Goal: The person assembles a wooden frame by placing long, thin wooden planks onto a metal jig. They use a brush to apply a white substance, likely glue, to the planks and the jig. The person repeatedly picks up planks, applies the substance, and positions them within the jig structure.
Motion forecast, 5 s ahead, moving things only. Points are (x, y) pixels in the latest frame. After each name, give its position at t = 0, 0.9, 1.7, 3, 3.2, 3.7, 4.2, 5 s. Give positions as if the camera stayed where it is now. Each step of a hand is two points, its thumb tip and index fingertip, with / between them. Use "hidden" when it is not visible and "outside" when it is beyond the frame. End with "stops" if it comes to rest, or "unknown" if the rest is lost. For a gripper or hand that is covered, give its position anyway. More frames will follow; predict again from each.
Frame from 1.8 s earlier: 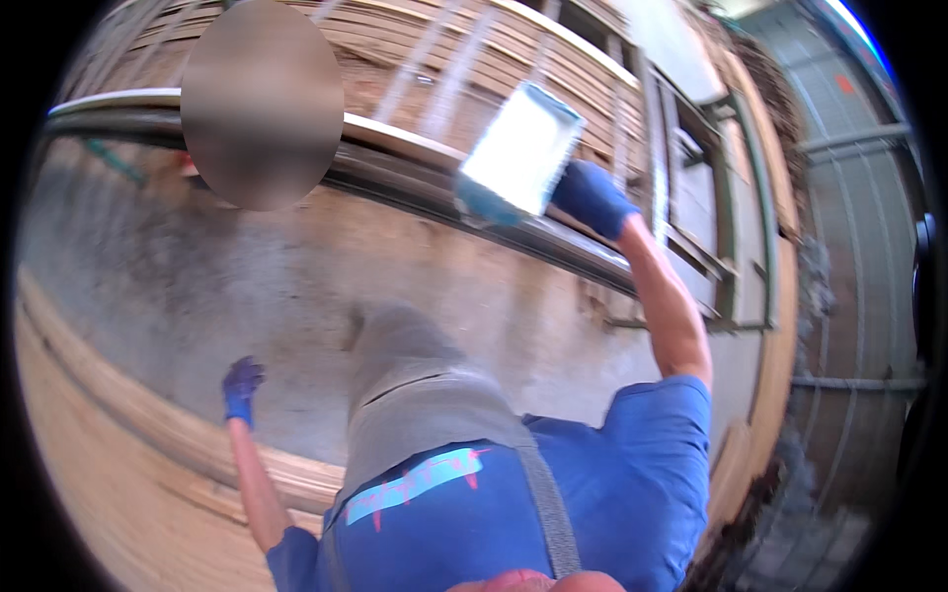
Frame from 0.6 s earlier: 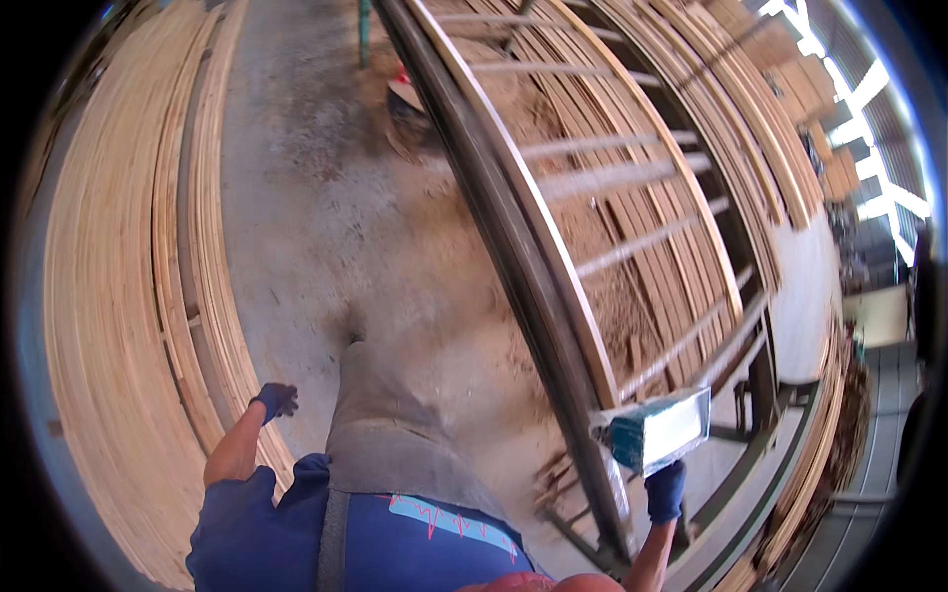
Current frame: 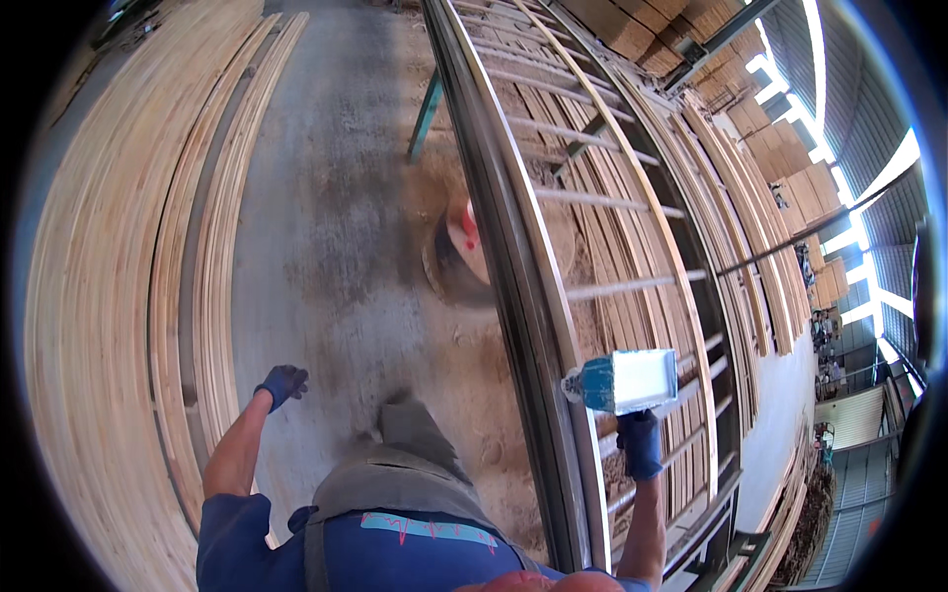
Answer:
teal glue applicator with handle: (625, 382) (493, 40) outside outside outside outside outside outside
left hand: (304, 374)/(305, 381) (272, 145)/(275, 154) outside outside outside outside outside outside
right hand: (625, 408)/(623, 422) (498, 55)/(499, 61) outside outside outside outside outside outside

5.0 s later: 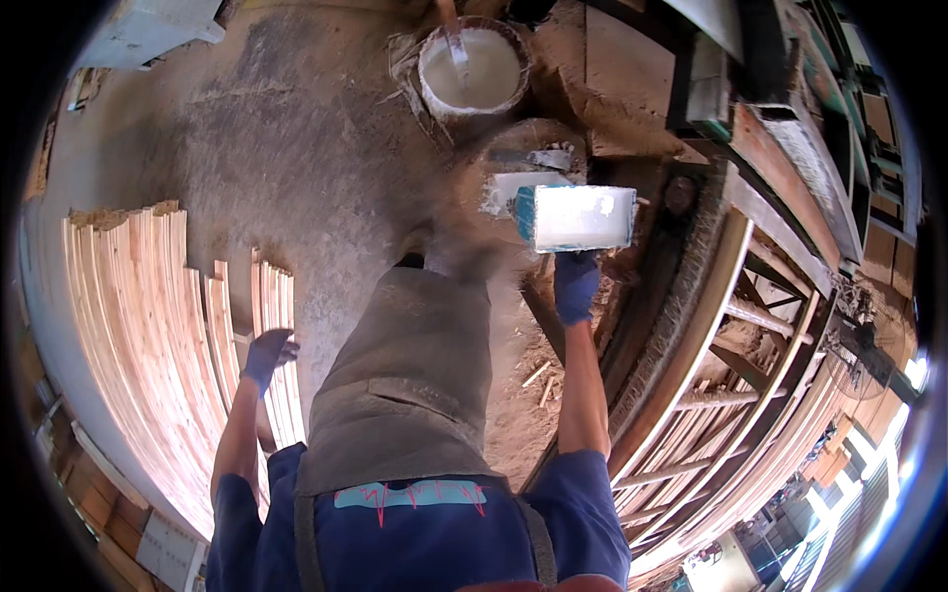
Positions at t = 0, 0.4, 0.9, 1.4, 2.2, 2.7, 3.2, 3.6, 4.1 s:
teal glue applicator with handle: (578, 219) (551, 210) (543, 192) (543, 197) hidden hidden hidden hidden hidden
long wooden plank: (629, 327) (629, 327) (629, 327) (629, 327) (546, 552) (531, 588) (546, 582) (575, 570) (640, 531)
left hand: (284, 331)/(292, 334) (283, 367)/(289, 372) (279, 276)/(283, 278) (411, 261)/(407, 260) (686, 321)/(663, 315) (764, 323)/(751, 299) (695, 307)/(725, 295) (737, 341)/(721, 329) (698, 464)/(694, 457)
right hand: (562, 243)/(570, 233) (538, 234)/(541, 234) (533, 219)/(535, 218) (561, 475)/(575, 475) (535, 548)/(538, 542) (528, 576)/(531, 567) (548, 570)/(548, 561) (574, 564)/(571, 554) (445, 553)/(446, 545)

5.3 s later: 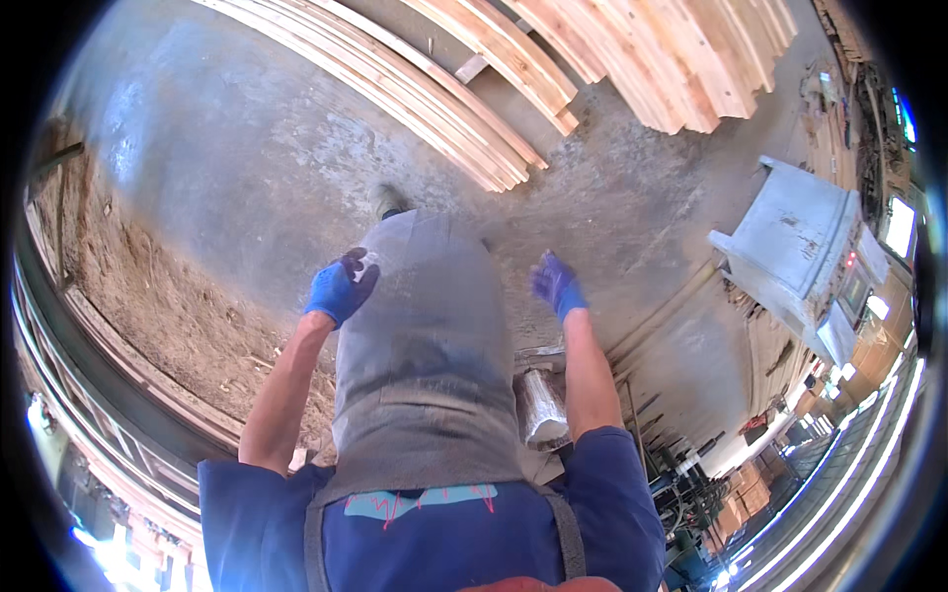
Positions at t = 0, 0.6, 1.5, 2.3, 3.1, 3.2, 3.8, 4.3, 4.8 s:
bundle of thin wooden planks: (333, 62) (408, 113) (385, 108) (287, 84) (274, 129) (263, 128) (172, 128) (120, 238) (77, 199)
left hand: (373, 272)/(360, 255) (398, 221)/(393, 198) (404, 213)/(397, 197) (379, 163)/(414, 159) (373, 206)/(394, 206) (371, 207)/(395, 208) (320, 262)/(342, 292) (273, 380)/(305, 372) (337, 451)/(353, 443)
right hand: (547, 252)/(541, 257) (505, 176)/(504, 186) (496, 189)/(495, 204) (501, 257)/(496, 262) (459, 197)/(466, 191) (470, 209)/(478, 204) (406, 322)/(408, 306) (287, 356)/(302, 349) (103, 216)/(123, 209)

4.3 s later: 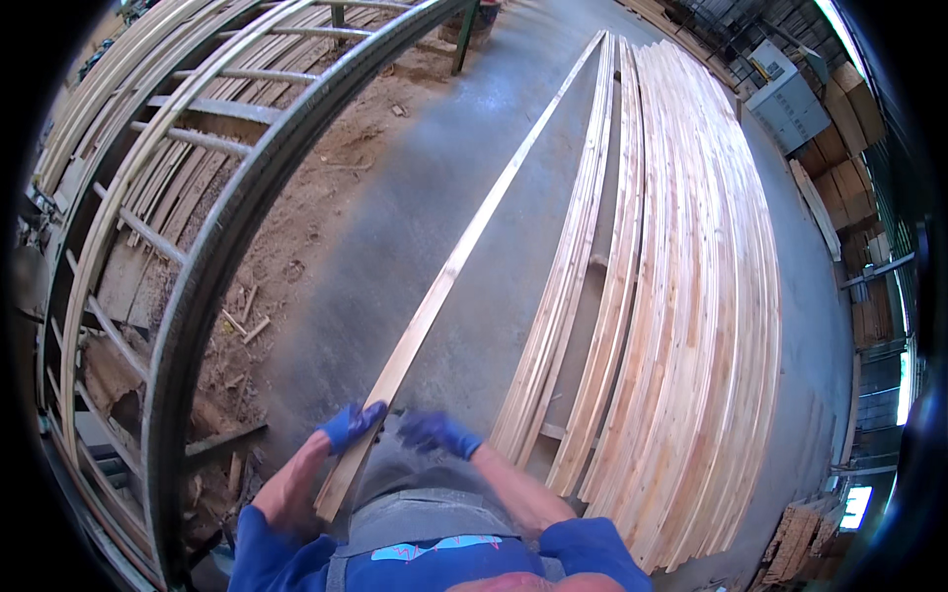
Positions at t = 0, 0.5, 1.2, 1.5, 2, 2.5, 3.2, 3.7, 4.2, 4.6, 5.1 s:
bundle of thin wooden planks: (471, 237) (493, 161) (512, 88) (481, 72) (481, 64) (484, 42) outside (320, 18) (303, 47) (329, 26) (343, 19)
left hand: (381, 409)/(379, 429) (291, 460)/(294, 469) (480, 143)/(463, 160) (411, 147)/(386, 153) (287, 218)/(252, 208) (314, 147)/(275, 135) (225, 169)/(193, 157) (182, 197)/(162, 177) (194, 199)/(175, 191) (217, 116)/(211, 117) (249, 110)/(237, 124)
right hand: (413, 423)/(401, 424) (473, 198)/(463, 210) (444, 175)/(429, 190) (477, 130)/(459, 146) (493, 80)/(469, 84) (487, 70)/(459, 75) (392, 4)/(358, 13) (326, 22)/(313, 37) (307, 44)/(305, 56) (318, 47)/(318, 54) (342, 23)/(339, 35)

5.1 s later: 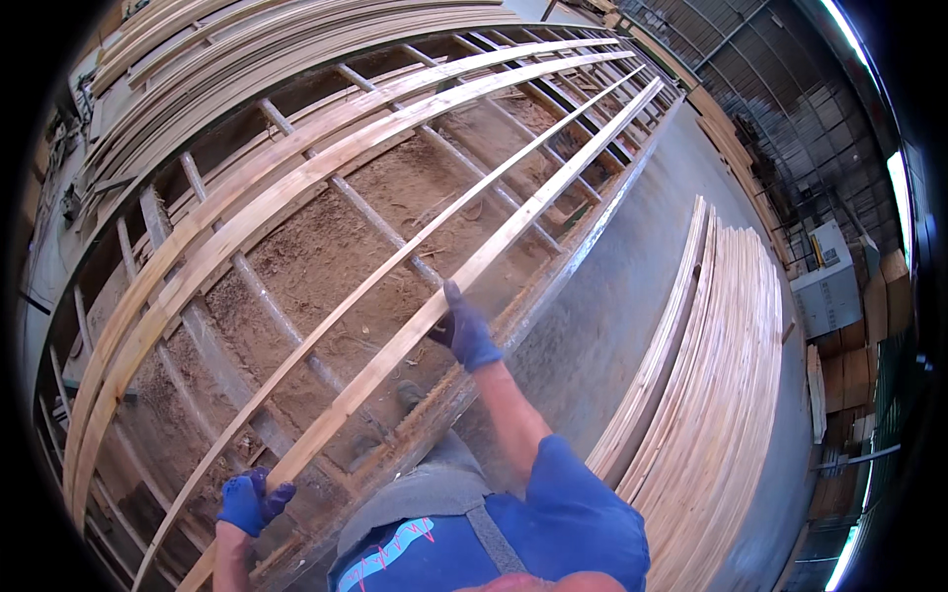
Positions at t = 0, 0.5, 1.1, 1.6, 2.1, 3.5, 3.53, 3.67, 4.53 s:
bundle of thin wooden planks: (444, 293) (443, 288) (313, 391) (280, 401) (304, 375) (339, 322) (337, 322) (354, 306) (235, 405)
left hand: (288, 489)/(270, 484) (305, 486)/(270, 458) (287, 461)/(246, 440) (272, 464)/(229, 435) (287, 441)/(255, 422) (194, 539)/(167, 520) (193, 537)/(166, 517) (195, 519)/(165, 495) (204, 545)/(172, 525)
right hand: (440, 292)/(429, 299) (439, 290)/(427, 294) (332, 321)/(324, 299) (361, 345)/(349, 312) (397, 331)/(383, 302) (294, 392)/(279, 381) (293, 391)/(278, 380) (308, 366)/(291, 352) (279, 399)/(235, 369)

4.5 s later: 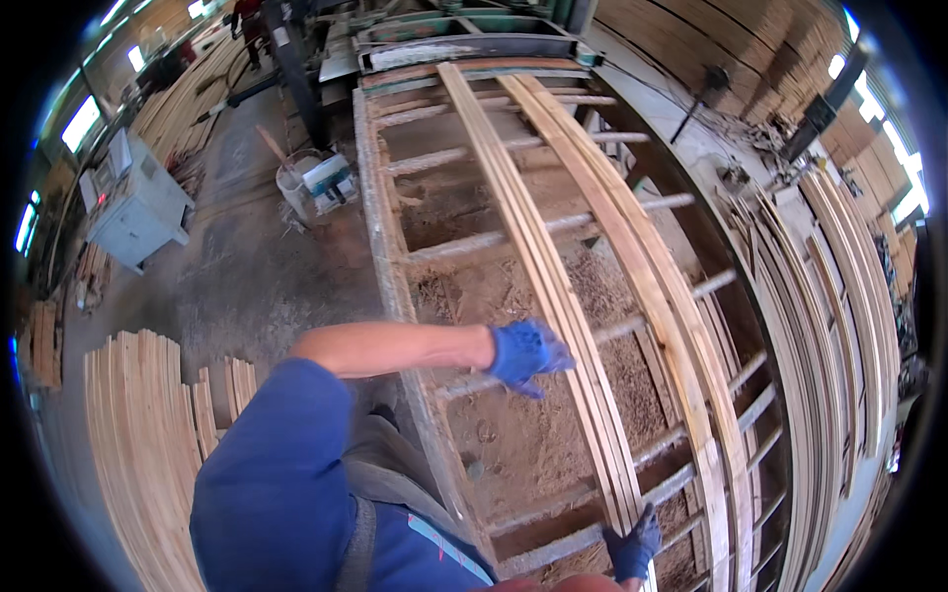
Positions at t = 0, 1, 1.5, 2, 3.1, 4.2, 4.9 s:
teal glue applicator with handle: (329, 181) (329, 181) (346, 187) (334, 101) (444, 47) (516, 167) (627, 418)
bundle of thin wooden planks: (610, 459) (531, 184) stops
left hand: (540, 389)/(573, 355) (272, 329)/(276, 337) (251, 366)/(259, 378) (258, 304)/(266, 314) (302, 262)/(306, 272) (349, 177)/(369, 159) outside
right hand: (609, 529)/(651, 504) (373, 148)/(383, 139) (349, 202)/(357, 206) (340, 118)/(347, 124) (457, 63)/(460, 73) (531, 208)/(535, 210) (628, 435)/(634, 423)

